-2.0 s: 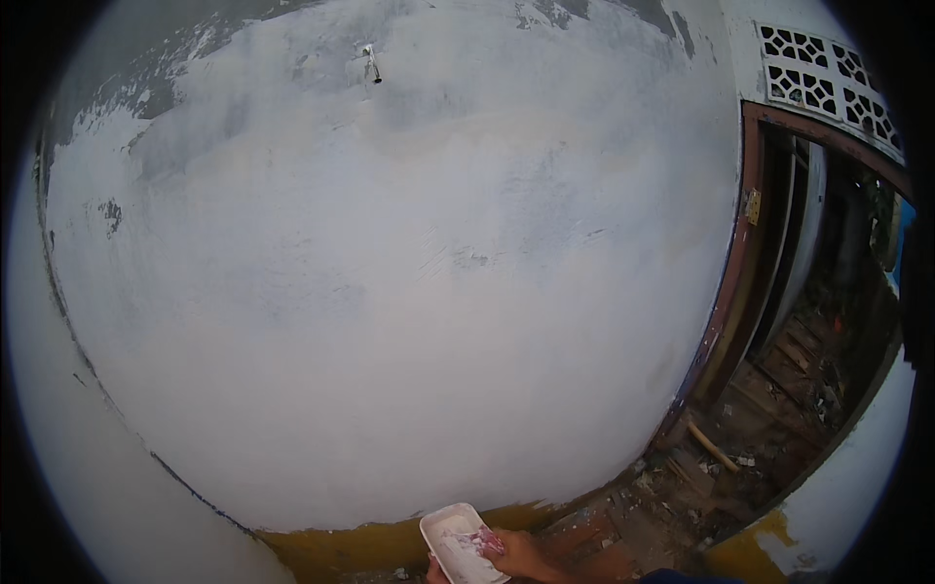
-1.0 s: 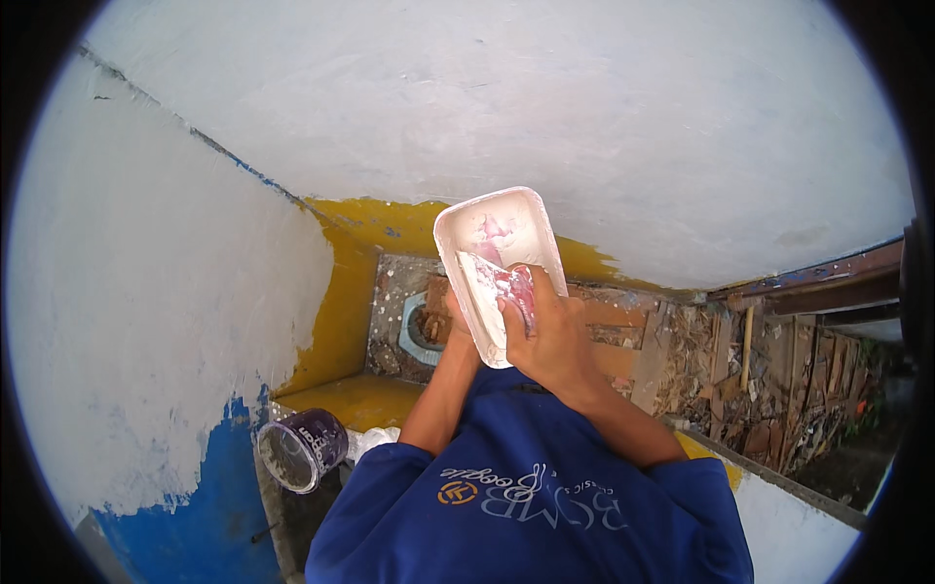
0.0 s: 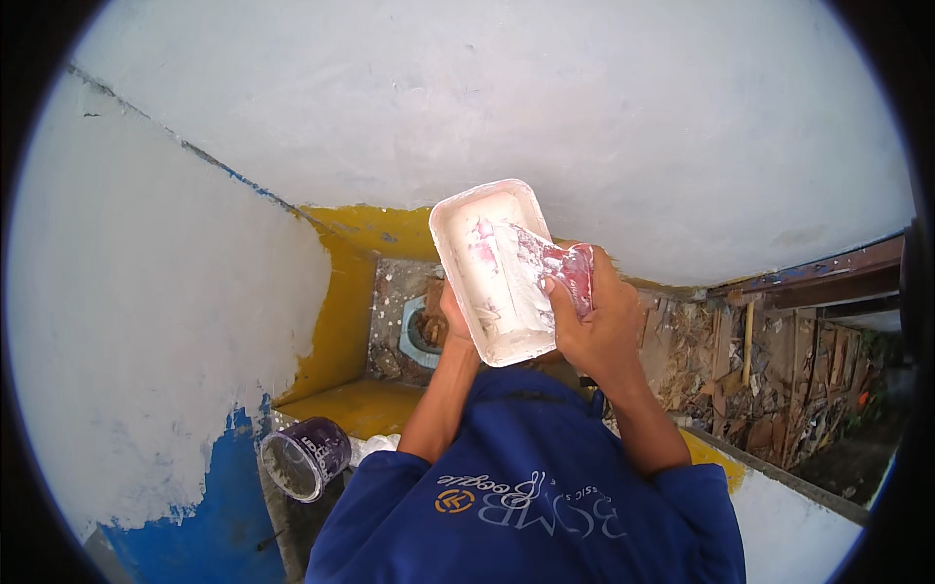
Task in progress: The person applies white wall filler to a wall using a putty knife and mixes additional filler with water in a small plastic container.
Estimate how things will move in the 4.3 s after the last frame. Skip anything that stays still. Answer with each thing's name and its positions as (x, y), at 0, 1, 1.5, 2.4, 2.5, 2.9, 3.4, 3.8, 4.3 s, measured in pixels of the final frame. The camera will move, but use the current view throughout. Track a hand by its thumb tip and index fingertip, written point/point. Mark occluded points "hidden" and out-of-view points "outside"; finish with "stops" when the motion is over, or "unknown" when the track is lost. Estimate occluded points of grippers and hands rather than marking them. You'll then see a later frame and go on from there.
pink rectangular plastic container coated in white filler: (495, 272) (523, 289) (514, 280) (505, 277) (509, 284) (510, 275) (540, 298) (502, 275) (497, 278)
red putty knife: (549, 273) (626, 240) (543, 275) (514, 291) (510, 296) (513, 283) (544, 274) (500, 278) (520, 284)
left hand: (454, 261)/(491, 229) (472, 285)/(503, 257) (466, 297)/(487, 263) (459, 279)/(482, 239) (461, 279)/(485, 241) (460, 269)/(489, 241) (487, 277)/(515, 258) (466, 271)/(496, 247) (459, 269)/(488, 242)
right hand: (553, 281)/(563, 255) (636, 248)/(643, 238) (551, 286)/(550, 261) (518, 307)/(522, 296) (515, 310)/(521, 303) (513, 298)/(519, 294) (542, 276)/(539, 266) (506, 304)/(514, 275) (520, 300)/(529, 273)

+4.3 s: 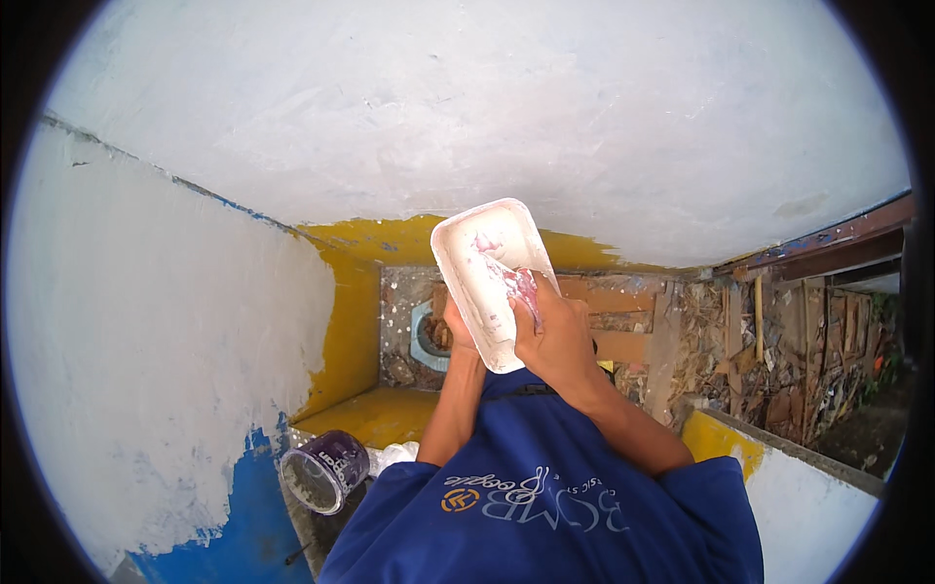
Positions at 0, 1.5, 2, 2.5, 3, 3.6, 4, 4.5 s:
pink rectangular plastic container coated in white filler: (494, 282) (446, 319) (471, 293) (483, 291) (501, 291) (522, 293) (499, 299) (512, 292)
red putty knife: (514, 288) (773, 155) (798, 47) (767, 13) (819, 93) hidden (785, 23) hidden
left hand: (455, 277)/(482, 247) (409, 322)/(435, 301) (431, 295)/(461, 276) (444, 287)/(476, 272) (469, 285)/(501, 268) (484, 289)/(514, 272) (465, 297)/(495, 277) (473, 292)/(504, 275)
right hand: (515, 304)/(523, 276) (780, 170)/(781, 146) (806, 90)/(813, 51) (782, 49)/(787, 25) (819, 125)/(831, 97) unknown

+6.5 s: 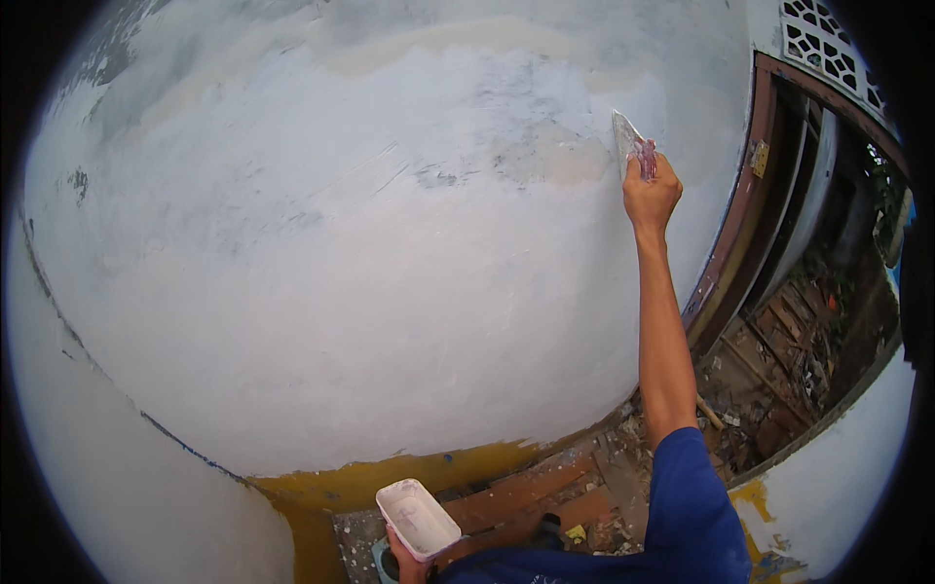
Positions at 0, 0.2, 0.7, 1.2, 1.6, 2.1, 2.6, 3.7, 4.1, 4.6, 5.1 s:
pink rectangular plastic container coated in white filler: (418, 520) (415, 530) (421, 523) (417, 528) (413, 532) (405, 535) stops
red putty knife: (633, 146) (531, 183) (474, 206) (549, 170) (431, 217) (432, 256) (382, 247) (361, 279) (462, 224) (448, 217) (486, 182)
right hand: (622, 166)/(627, 153) (540, 200)/(534, 182) (483, 247)/(459, 218) (545, 191)/(546, 173) (437, 236)/(432, 213) (459, 277)/(439, 249) (414, 268)/(394, 241) (396, 298)/(374, 273) (475, 265)/(448, 236) (471, 249)/(454, 220) (506, 210)/(481, 183)

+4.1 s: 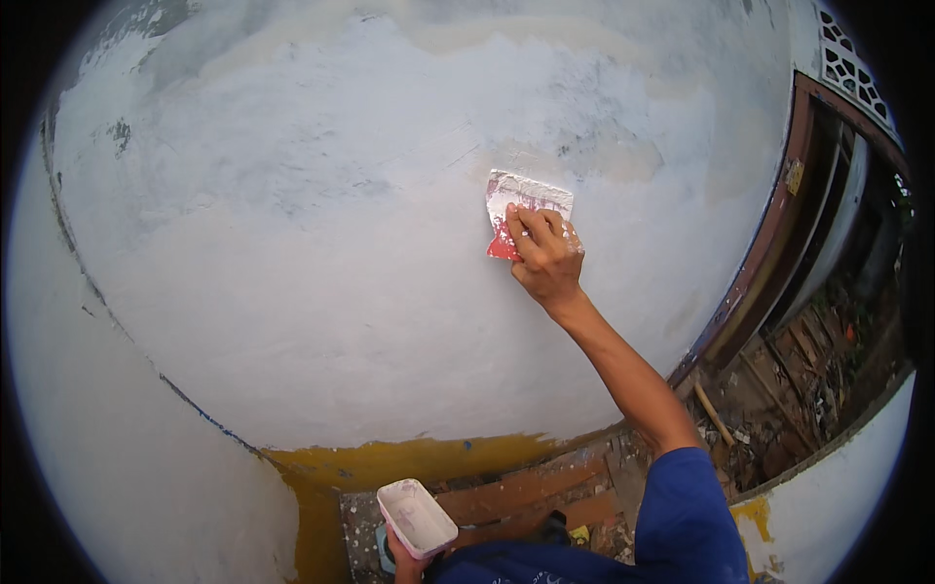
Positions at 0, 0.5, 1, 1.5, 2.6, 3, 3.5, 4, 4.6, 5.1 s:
red putty knife: (523, 209) (512, 200) (553, 170) (541, 191) (499, 222) (543, 169) (513, 182) (557, 152) (576, 159) (598, 166)
right hand: (531, 250)/(510, 218) (531, 233)/(519, 203) (568, 199)/(549, 170) (553, 229)/(537, 200) (518, 257)/(506, 223) (554, 205)/(544, 171) (519, 223)/(502, 183) (561, 186)/(546, 150) (573, 197)/(564, 164) (598, 201)/(587, 168)

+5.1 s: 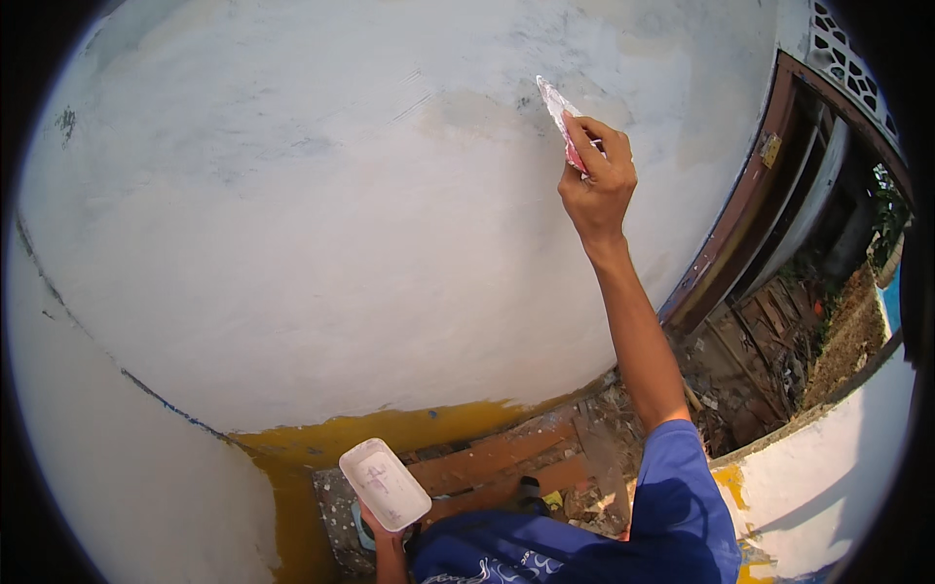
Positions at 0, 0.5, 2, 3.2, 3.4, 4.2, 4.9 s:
pink rectangular plastic container coated in white filler: (384, 485) (402, 486) (454, 531) outside outside outside outside
red putty knife: (567, 126) (597, 170) (438, 504) outside outside outside outside
left hand: (362, 488)/(378, 468) (373, 487)/(393, 468) (446, 555)/(436, 543) outside outside outside outside
right hand: (566, 163)/(555, 126) (598, 186)/(591, 161) (442, 509)/(435, 503) outside outside outside outside

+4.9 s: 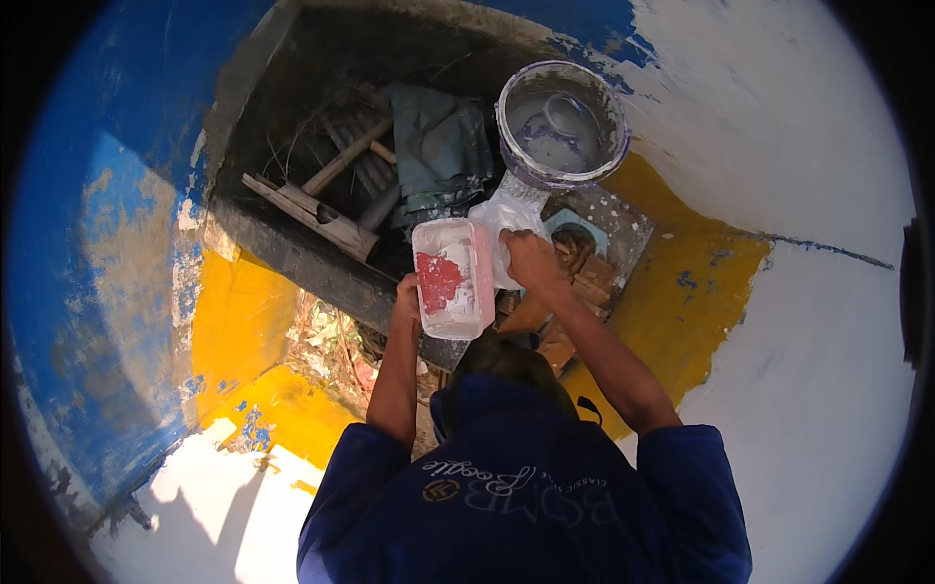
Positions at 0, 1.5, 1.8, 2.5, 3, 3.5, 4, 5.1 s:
pink rectangular plastic container coated in white filler: (453, 279) (474, 320) (495, 334) (502, 338) (493, 334) (464, 349) (458, 337) (466, 334)
red putty knife: (441, 280) hidden (526, 311) (534, 310) (519, 313) (486, 324) (483, 314) (491, 313)
small clear plastic cup: hidden (519, 330) (505, 376) (537, 363) (539, 261) hidden hidden hidden
left hand: (413, 278)/(444, 267) (452, 336)/(443, 304) (477, 348)/(464, 313) (484, 357)/(473, 322) (472, 349)/(468, 322) (445, 365)/(447, 340) (438, 353)/(443, 331) (448, 351)/(451, 328)
right hand: (516, 255)/(508, 240) (534, 347)/(542, 327) (523, 359)/(534, 355) (551, 373)/(556, 360) (551, 263)/(545, 244) (499, 229)/(483, 214) (513, 234)/(491, 211) (512, 265)/(494, 243)

